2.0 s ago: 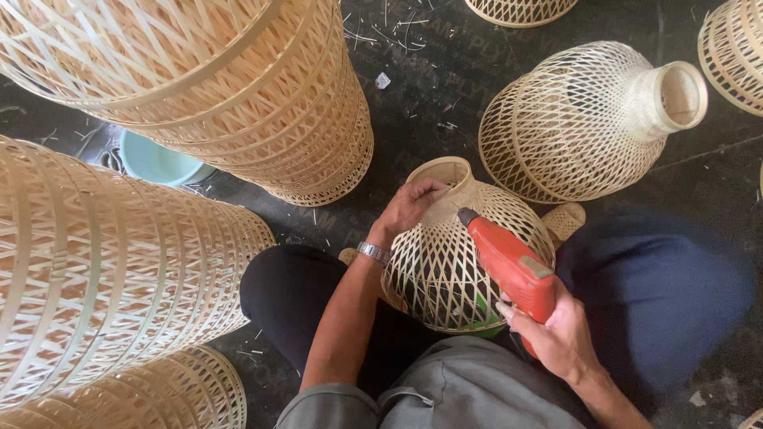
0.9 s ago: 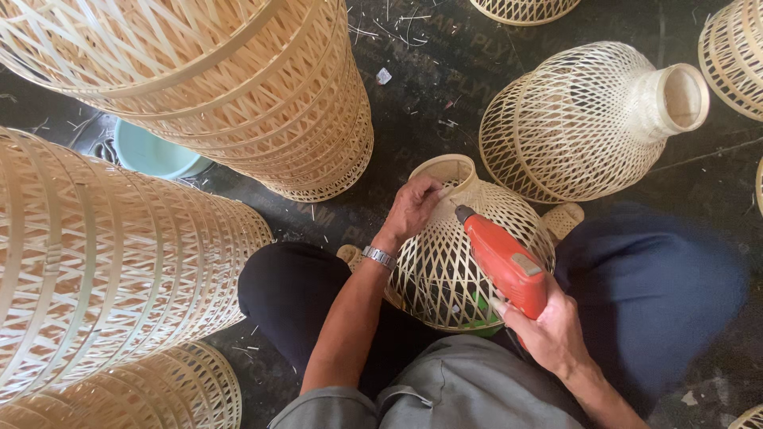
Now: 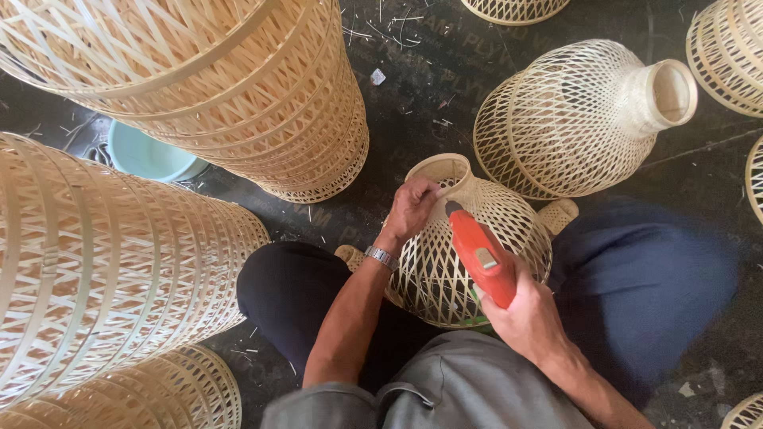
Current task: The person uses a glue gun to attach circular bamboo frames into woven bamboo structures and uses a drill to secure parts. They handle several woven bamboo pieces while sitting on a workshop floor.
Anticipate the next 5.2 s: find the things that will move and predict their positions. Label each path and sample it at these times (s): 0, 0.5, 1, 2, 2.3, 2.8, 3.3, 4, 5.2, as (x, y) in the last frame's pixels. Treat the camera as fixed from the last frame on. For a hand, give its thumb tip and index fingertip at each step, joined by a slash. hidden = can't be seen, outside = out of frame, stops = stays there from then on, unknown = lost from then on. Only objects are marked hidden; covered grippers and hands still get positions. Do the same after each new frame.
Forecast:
red electric drill: (483, 256) (511, 264) (510, 258) (484, 259) (478, 258) (509, 276) (655, 277) (696, 289) (693, 281)
woven bamboo lampshade: (460, 244) (461, 244) (460, 243) (461, 244) (459, 244) (458, 243) (474, 176) (541, 99) (533, 102)
left hand: (441, 193)/(440, 193) (439, 187)/(440, 190) (439, 189)/(442, 192) (440, 192)/(440, 193) (439, 193)/(439, 193) (435, 198)/(432, 194) (445, 193)/(438, 190) (426, 246)/(465, 223) (456, 240)/(472, 221)
right hand: (485, 291)/(500, 252) (504, 305)/(524, 271) (503, 297)/(511, 271) (488, 294)/(507, 256) (482, 293)/(501, 255) (507, 319)/(527, 275) (631, 313)/(635, 285) (662, 317)/(667, 290) (656, 311)/(670, 280)

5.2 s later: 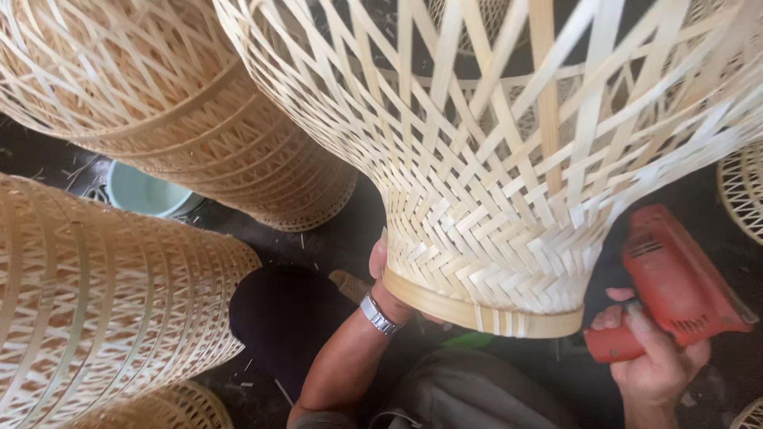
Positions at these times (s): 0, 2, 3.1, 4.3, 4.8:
red electric drill: (674, 284) (638, 276) (659, 276) (542, 284) (495, 276)
woven bamboo lampshade: (495, 125) (493, 96) (428, 241) (436, 251) (436, 262)
left hand: (439, 259)/(450, 240) (476, 277)/(474, 255) (425, 248)/(420, 241) (415, 217)/(419, 214) (415, 209)/(418, 207)
right hand: (641, 317)/(652, 285) (613, 303)/(620, 270) (637, 314)/(643, 287) (535, 327)/(537, 292) (494, 319)/(498, 283)

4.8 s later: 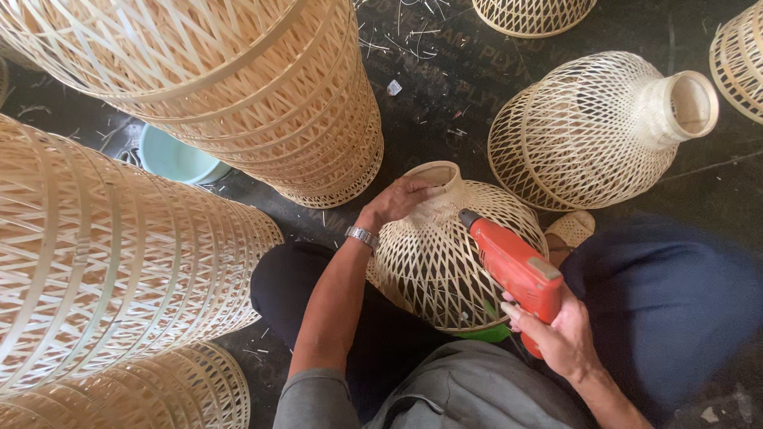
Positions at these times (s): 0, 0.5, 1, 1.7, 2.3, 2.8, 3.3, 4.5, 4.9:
red electric drill: (517, 267) (506, 265) (505, 264) (489, 259) (497, 264) (510, 262) (505, 260) (484, 253) (517, 269)
right hand: (511, 310)/(518, 274) (501, 307)/(508, 276) (501, 304)/(507, 276) (485, 294)/(506, 259) (493, 302)/(511, 266) (503, 303)/(510, 277) (500, 298)/(504, 275) (486, 285)/(503, 248) (513, 311)/(528, 273)

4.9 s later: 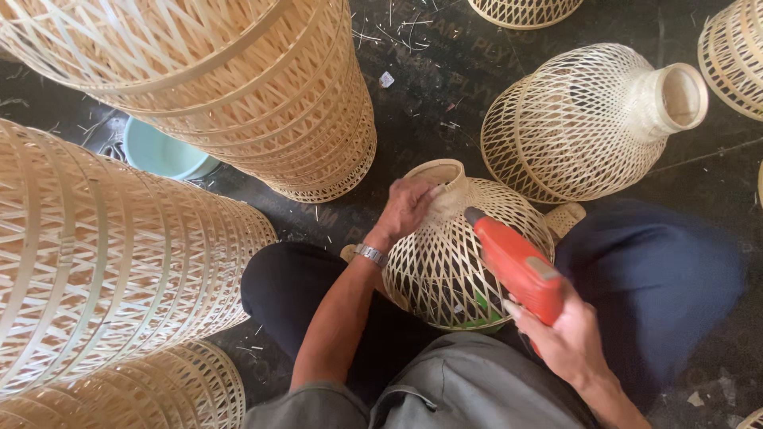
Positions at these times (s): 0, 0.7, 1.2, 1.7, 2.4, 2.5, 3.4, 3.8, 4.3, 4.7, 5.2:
red electric drill: (520, 267) (641, 270) (677, 266) (683, 270) (642, 274) (625, 272) (510, 265) (501, 261) (496, 259) (488, 257) (503, 267)
woven bamboo lampshade: (461, 245) (444, 178) (456, 131) (450, 219) (452, 221) (455, 227) (451, 242) stops
left hand: (436, 194)/(433, 194) (446, 203)/(452, 197) (453, 222)/(461, 213) (439, 236)/(437, 229) (448, 201)/(446, 199) (442, 196)/(441, 196) (441, 193)/(429, 202) (437, 192)/(436, 192) (436, 192)/(431, 194) (434, 195)/(432, 196) (438, 196)/(438, 198)
right hand: (516, 310)/(530, 271) (619, 306)/(627, 277) (656, 310)/(665, 278) (660, 311)/(665, 285) (624, 310)/(632, 276) (608, 311)/(617, 273) (503, 304)/(511, 276) (496, 300)/(506, 273) (490, 293)/(508, 257) (484, 290)/(504, 258) (497, 306)/(520, 265)

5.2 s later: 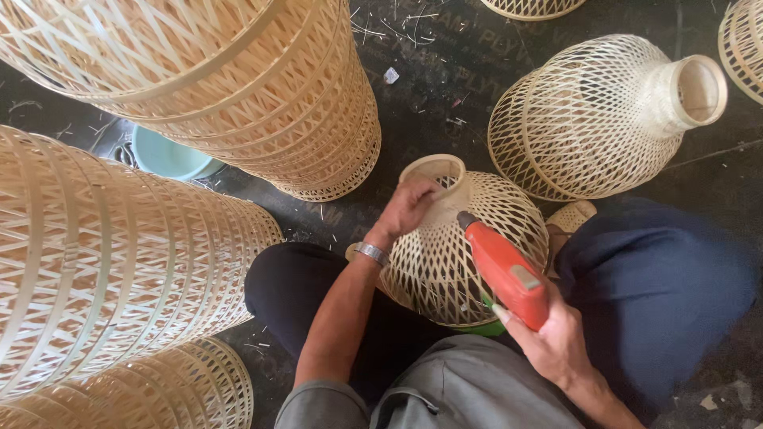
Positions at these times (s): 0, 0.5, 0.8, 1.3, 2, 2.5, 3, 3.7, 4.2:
red electric drill: (507, 269) (506, 263) (506, 262) (502, 261) (490, 254) (501, 266) (609, 264) (589, 263) (521, 268)
woven bamboo lampshade: (457, 242) (453, 245) (453, 245) (454, 245) (451, 246) (453, 245) (421, 221) (451, 218) (463, 242)
left hand: (440, 196)/(441, 198) (433, 191)/(431, 195) (434, 192)/(429, 196) (432, 193)/(429, 195) (433, 196)/(429, 199) (433, 196)/(435, 192) (437, 227)/(426, 221) (438, 190)/(432, 190) (427, 200)/(429, 203)
right hand: (501, 310)/(524, 267) (501, 302)/(509, 275) (501, 300)/(510, 274) (498, 299)/(508, 272) (487, 287)/(502, 251) (499, 304)/(516, 263) (590, 296)/(594, 265) (573, 298)/(573, 275) (515, 307)/(519, 278)

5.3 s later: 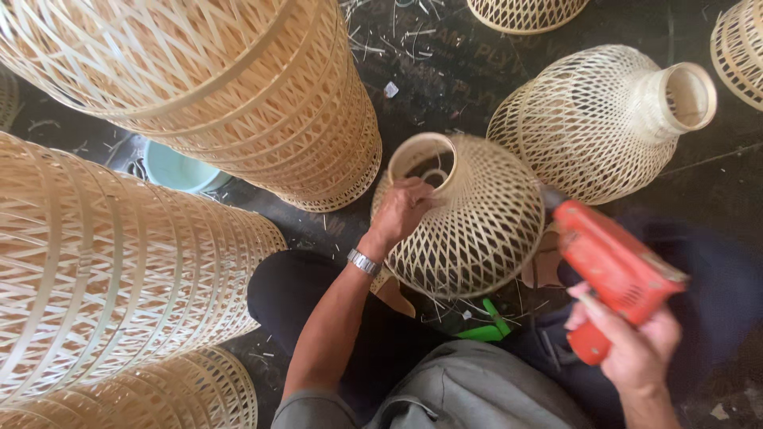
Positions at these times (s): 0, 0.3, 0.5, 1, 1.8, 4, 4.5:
red electric drill: (613, 267) (698, 280) (728, 286) (761, 310) (706, 312) (630, 260) (622, 264)
woven bamboo lampshade: (458, 216) (472, 185) (502, 168) (573, 121) outside hidden outside
left hand: (438, 203)/(434, 198) (434, 182)/(430, 163) (437, 173)/(427, 150) (457, 159)/(438, 131) (549, 233)/(560, 227) unknown
right hand: (593, 304)/(602, 272) (680, 322)/(689, 289) (712, 335)/(714, 296) (738, 353)/(743, 316) (682, 347)/(696, 304) (596, 301)/(599, 277) (595, 303)/(599, 275)

